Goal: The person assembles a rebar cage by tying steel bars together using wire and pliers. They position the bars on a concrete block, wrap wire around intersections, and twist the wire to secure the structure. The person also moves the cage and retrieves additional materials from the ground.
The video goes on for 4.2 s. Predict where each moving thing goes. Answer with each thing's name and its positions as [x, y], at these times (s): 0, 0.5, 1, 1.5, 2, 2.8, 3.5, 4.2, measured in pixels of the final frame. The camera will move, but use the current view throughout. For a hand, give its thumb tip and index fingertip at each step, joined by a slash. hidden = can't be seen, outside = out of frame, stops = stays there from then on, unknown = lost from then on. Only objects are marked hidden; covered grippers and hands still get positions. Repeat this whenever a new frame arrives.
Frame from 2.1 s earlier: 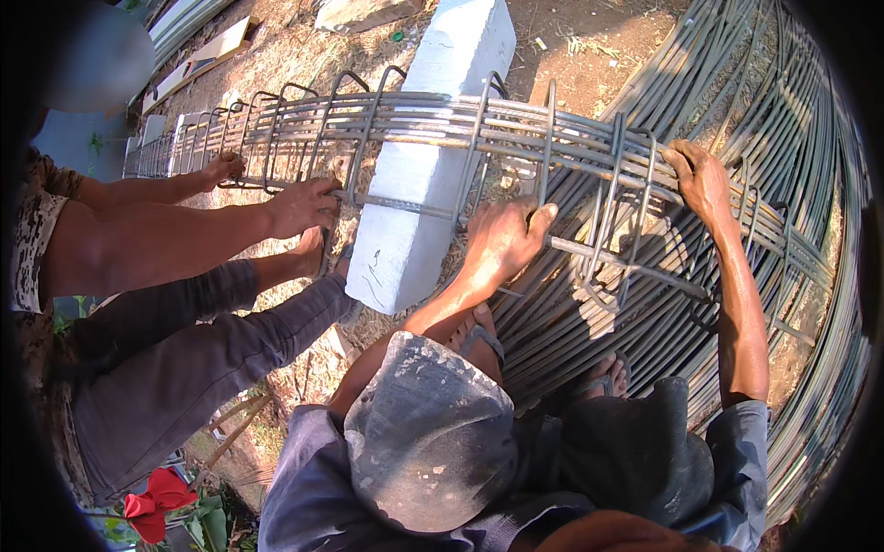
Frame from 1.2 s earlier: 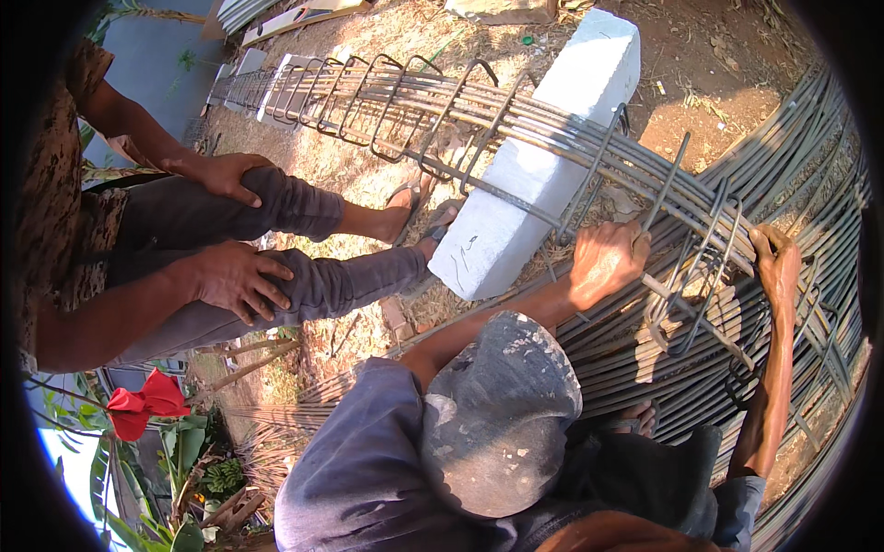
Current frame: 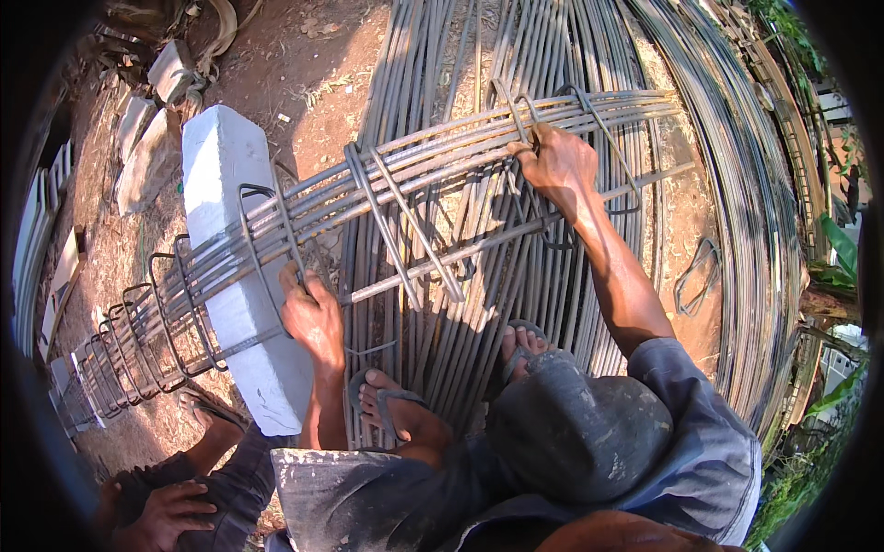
rebar cage: [304, 241] [294, 246] [292, 239] [313, 242] [306, 246] [261, 271] [251, 258] [268, 262]
rectangular steel stirrup: [287, 228] [283, 239] [297, 233] [284, 233] [303, 231] [314, 231] [320, 218] [316, 228]
left hand: [305, 273]/[296, 265] [315, 273]/[311, 284] [331, 269]/[324, 283] [312, 266]/[315, 281] [320, 268]/[323, 287] [337, 271]/[336, 286] [346, 267]/[348, 273] [348, 273]/[348, 296]
right hand: [522, 145]/[539, 140] [468, 128]/[479, 124] [378, 108]/[427, 128] [379, 144]/[388, 134] [613, 209]/[610, 205] [400, 119]/[424, 122] [405, 100]/[445, 103] [405, 109]/[426, 113]

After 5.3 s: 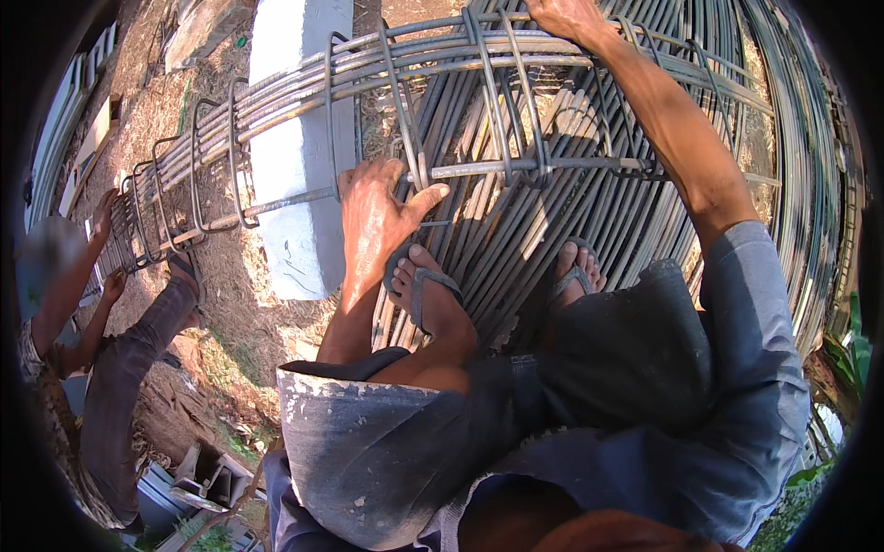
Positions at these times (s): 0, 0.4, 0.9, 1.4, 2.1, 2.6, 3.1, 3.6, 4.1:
rebar cage: [359, 110] [374, 92] [325, 118] [321, 121] [354, 97] [353, 97] [352, 103] [341, 96] [331, 95]
rectangular steel stirrup: [401, 110] [390, 98] [402, 95] [405, 101] [409, 89] [403, 87] [409, 85] [409, 78] [397, 80]
left hand: [446, 195]/[404, 177] [432, 191]/[394, 169] [448, 195]/[407, 151] [456, 187]/[415, 161] [448, 167]/[417, 163] [428, 162]/[404, 161] [440, 166]/[413, 147] [444, 133]/[416, 121] [434, 142]/[423, 149]
right hand: outside/[546, 9] outside/[535, 15] [623, 17]/[629, 21] [508, 6]/[533, 20] outside [673, 85]/[667, 99] [663, 90]/[661, 105] [661, 93]/[661, 98] [653, 92]/[655, 102]

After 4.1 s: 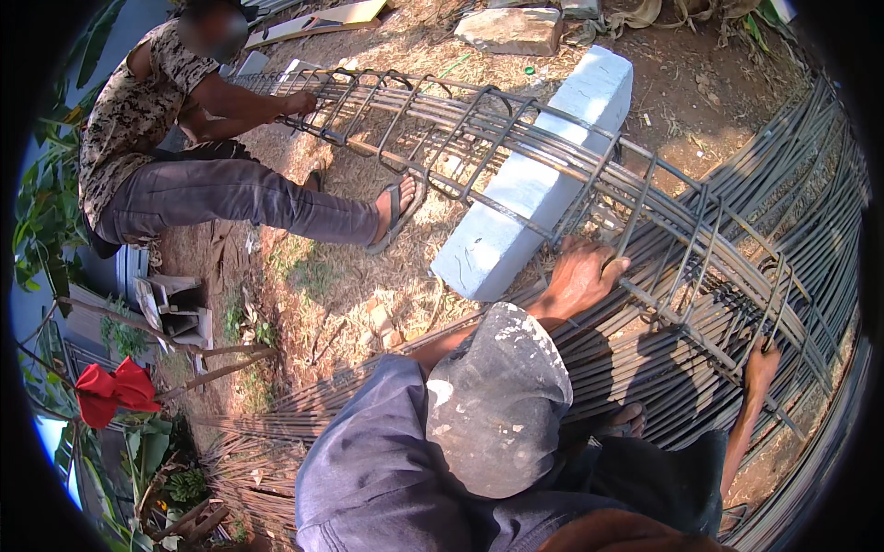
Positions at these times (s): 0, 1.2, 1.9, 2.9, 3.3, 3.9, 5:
rebar cage: [573, 172] [592, 189] [582, 182] [581, 172] [574, 181] [575, 183] [590, 182]
rectangular steel stirrup: [637, 207] [634, 204] [638, 216] [638, 216] [638, 216] [638, 216] [657, 213]
left hand: [624, 264]/[610, 263] [608, 259]/[593, 250] [581, 213]/[574, 212] [585, 203]/[573, 196] [559, 193]/[558, 197] [572, 197]/[563, 185] [638, 248]/[631, 225]
right hand: [761, 335]/[757, 343] [773, 335]/[770, 342] [762, 338]/[761, 349] [765, 339]/[767, 353] [759, 337]/[756, 350] [758, 335]/[753, 353] [683, 253]/[666, 257]

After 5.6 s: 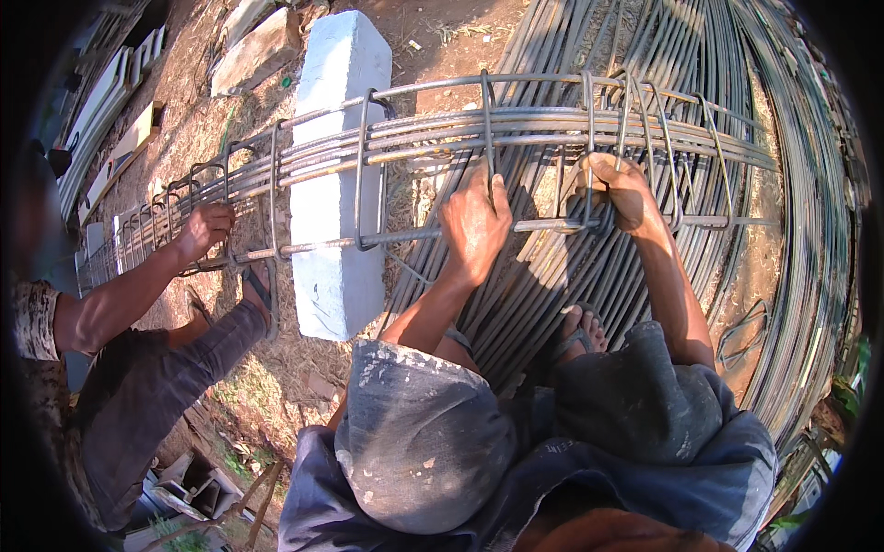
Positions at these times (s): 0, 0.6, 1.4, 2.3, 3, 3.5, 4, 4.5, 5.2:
rebar cage: [373, 159] [360, 168] [356, 170] [370, 161] [360, 159] [359, 161] [368, 162] [380, 158] [386, 155]
rectangular steel stirrup: [489, 142] [476, 153] [476, 153] [474, 138] [427, 135] [424, 136] stops
rectangular steel stirrup: [590, 149] [586, 147] [586, 154] [585, 149] [592, 147] [560, 148] stops
rectangular steel stirrup: [623, 138] [620, 137] [622, 133] [615, 141] [608, 144] [562, 146] [606, 139] [609, 148] [609, 148]
left hand: [497, 179]/[483, 161] [364, 177]/[356, 178] [404, 260]/[388, 251] [488, 183]/[473, 146] [439, 184]/[431, 155] [431, 187]/[418, 160] [437, 185]/[422, 160] [430, 175]/[409, 161] [431, 180]/[412, 164]
right hand: [592, 155]/[580, 165] [593, 157]/[581, 157] [602, 154]/[591, 155] [590, 159]/[579, 162] [584, 155]/[576, 163] [540, 162]/[535, 177] [594, 149]/[599, 158] [643, 155]/[635, 151] [682, 147]/[677, 173]

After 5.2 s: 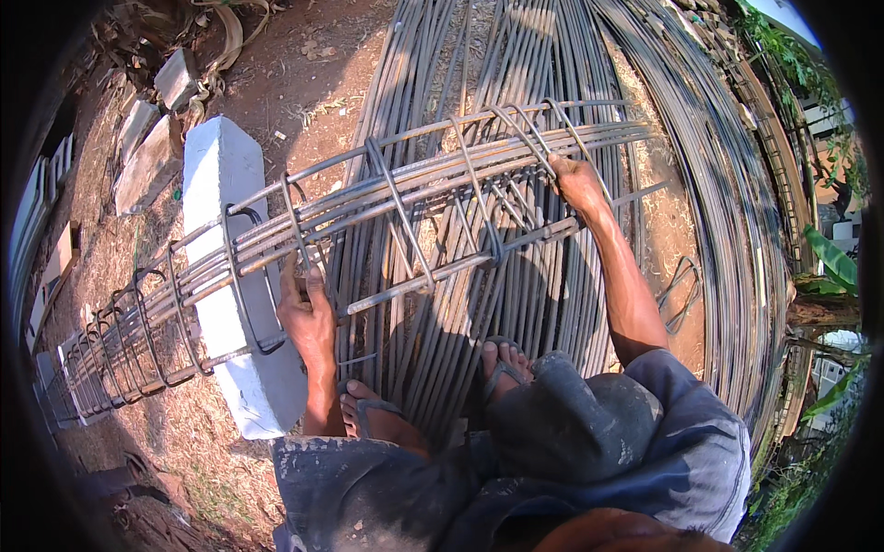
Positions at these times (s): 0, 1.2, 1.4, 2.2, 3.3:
rebar cage: [269, 255] [252, 269] [264, 263] [242, 280] [320, 244]
rectangular steel stirrup: [298, 235] [308, 249] stops
rectangular steel stirrup: [475, 186] [474, 187] [477, 186] [497, 168] [530, 176]
left hand: [313, 269]/[295, 257] [488, 275]/[479, 246] [493, 272]/[480, 243] [461, 266]/[434, 228] [317, 303]/[304, 287]
right hand: [549, 156]/[552, 183] [564, 160]/[559, 177] [570, 151]/[564, 169] [505, 185]/[500, 161] [566, 164]/[566, 150]

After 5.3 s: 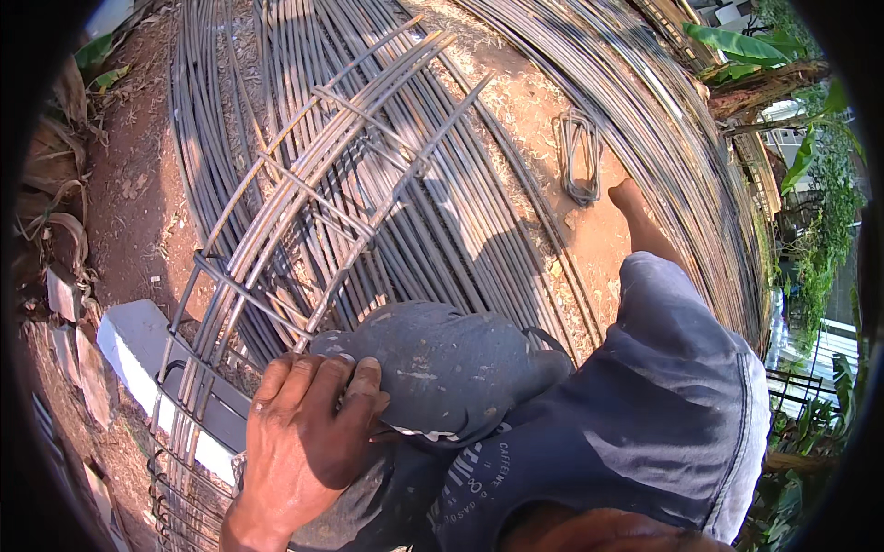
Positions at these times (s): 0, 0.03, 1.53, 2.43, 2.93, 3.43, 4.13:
rebar cage: [242, 297] [242, 297] [204, 399] [213, 418] stops
rectangular steel stirrup: [315, 197] [315, 197] [289, 208] hidden hidden hidden hidden
left hand: [372, 410]/[366, 370] [376, 414]/[370, 374] [433, 477]/[434, 449] [425, 384]/[407, 360] [397, 399]/[392, 395] outside outside
right hand: [609, 183]/[618, 183] [599, 182]/[608, 181] [327, 183]/[331, 165] [335, 391]/[329, 349] [417, 459]/[402, 448] [564, 430]/[554, 408] [618, 380]/[606, 345]

